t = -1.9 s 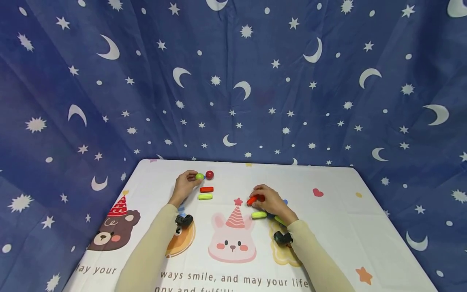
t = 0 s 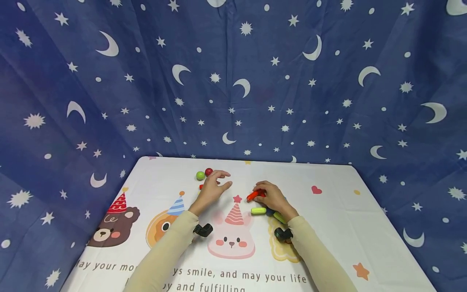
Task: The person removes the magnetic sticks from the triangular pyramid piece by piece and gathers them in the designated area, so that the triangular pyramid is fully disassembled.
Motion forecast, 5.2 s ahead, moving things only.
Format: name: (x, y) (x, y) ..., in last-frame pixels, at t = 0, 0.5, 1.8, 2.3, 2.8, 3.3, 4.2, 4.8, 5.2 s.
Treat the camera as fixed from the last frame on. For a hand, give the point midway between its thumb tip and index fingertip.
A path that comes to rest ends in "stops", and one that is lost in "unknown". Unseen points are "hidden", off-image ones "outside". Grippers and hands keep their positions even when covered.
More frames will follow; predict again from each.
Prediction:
red magnetic stick: (252, 196) (250, 195) (248, 193) (247, 193) (246, 193) (235, 191) (215, 196) (204, 197) (204, 197)
left hand: (230, 179) (242, 190) (250, 194) (249, 193) (248, 193) (237, 193) (217, 197) (206, 198) (206, 198)

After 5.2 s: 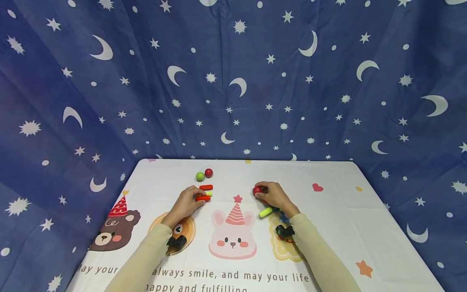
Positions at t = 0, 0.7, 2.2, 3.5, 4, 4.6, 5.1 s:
red magnetic ball: (256, 190) (256, 191) (252, 195) (250, 195) (239, 188) (215, 181) (200, 179)
left hand: (205, 199) (206, 195) (247, 190) (251, 195) (239, 188) (216, 181) (202, 178)

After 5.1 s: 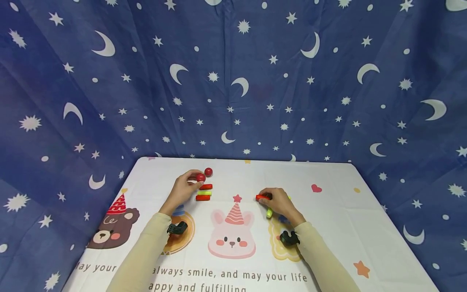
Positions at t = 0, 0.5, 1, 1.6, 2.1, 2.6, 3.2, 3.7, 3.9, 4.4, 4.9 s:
red magnetic ball: (201, 178) (192, 178) stops
red magnetic stick: (262, 197) (262, 197) (262, 196) (262, 197) (262, 198) (262, 198) (262, 197) (262, 197) (261, 197) (251, 199) (250, 199)
yellow-green magnetic stick: (269, 213) (269, 213) (269, 213) (269, 213) (269, 213) (269, 214) (267, 211) (266, 210) (265, 211) (256, 214) (255, 214)
blue magnetic ball: hidden hidden hidden hidden hidden hidden (273, 200) (273, 200) (271, 201) (262, 201) (262, 201)
left hand: (202, 177) (192, 178) (189, 177) (192, 178) (190, 175) (198, 172) (219, 179) (231, 184) (235, 187) (243, 193) (251, 199)

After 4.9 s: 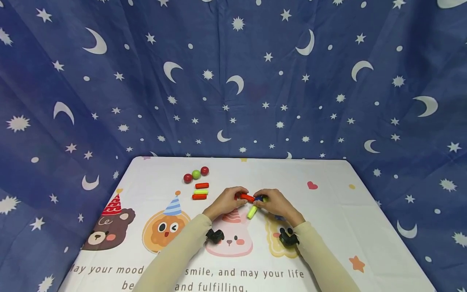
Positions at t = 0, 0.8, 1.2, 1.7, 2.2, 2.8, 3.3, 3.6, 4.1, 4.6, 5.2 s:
red magnetic stick: (247, 197) (246, 196) (238, 194) (231, 191) (218, 191) (204, 194) (198, 197) (198, 199) stops
yellow-green magnetic stick: (252, 212) (251, 209) (251, 207) (250, 208) (249, 206) (249, 207) (249, 206) (249, 206) (249, 206) (249, 207) (248, 202)
left hand: (247, 197) (248, 198) (241, 195) (233, 192) (220, 192) (206, 195) (200, 198) (199, 200) (199, 200) (201, 197) (230, 196)

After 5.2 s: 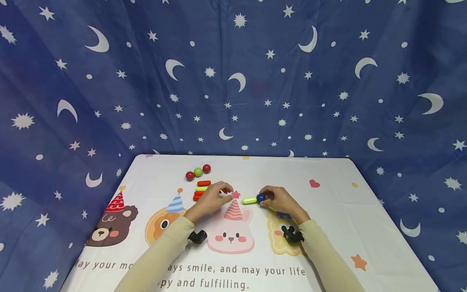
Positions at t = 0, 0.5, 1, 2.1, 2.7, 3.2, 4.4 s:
yellow-green magnetic stick: (250, 200) (250, 199) (249, 198) (241, 195) (230, 197) (216, 200) (200, 202)
left hand: (232, 194) (246, 195) (251, 199) (242, 197) (232, 199) (218, 201) (201, 203)

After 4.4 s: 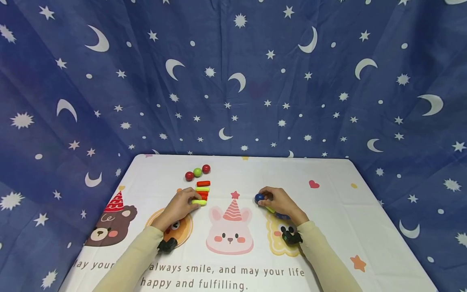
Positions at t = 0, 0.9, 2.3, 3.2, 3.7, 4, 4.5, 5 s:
blue magnetic ball: (259, 198) (259, 199) (252, 197) (252, 196) (252, 197) (251, 197) (246, 193) (233, 189)
left hand: (200, 203) (207, 197) (250, 197) (253, 196) (253, 197) (252, 198) (247, 194) (234, 190)

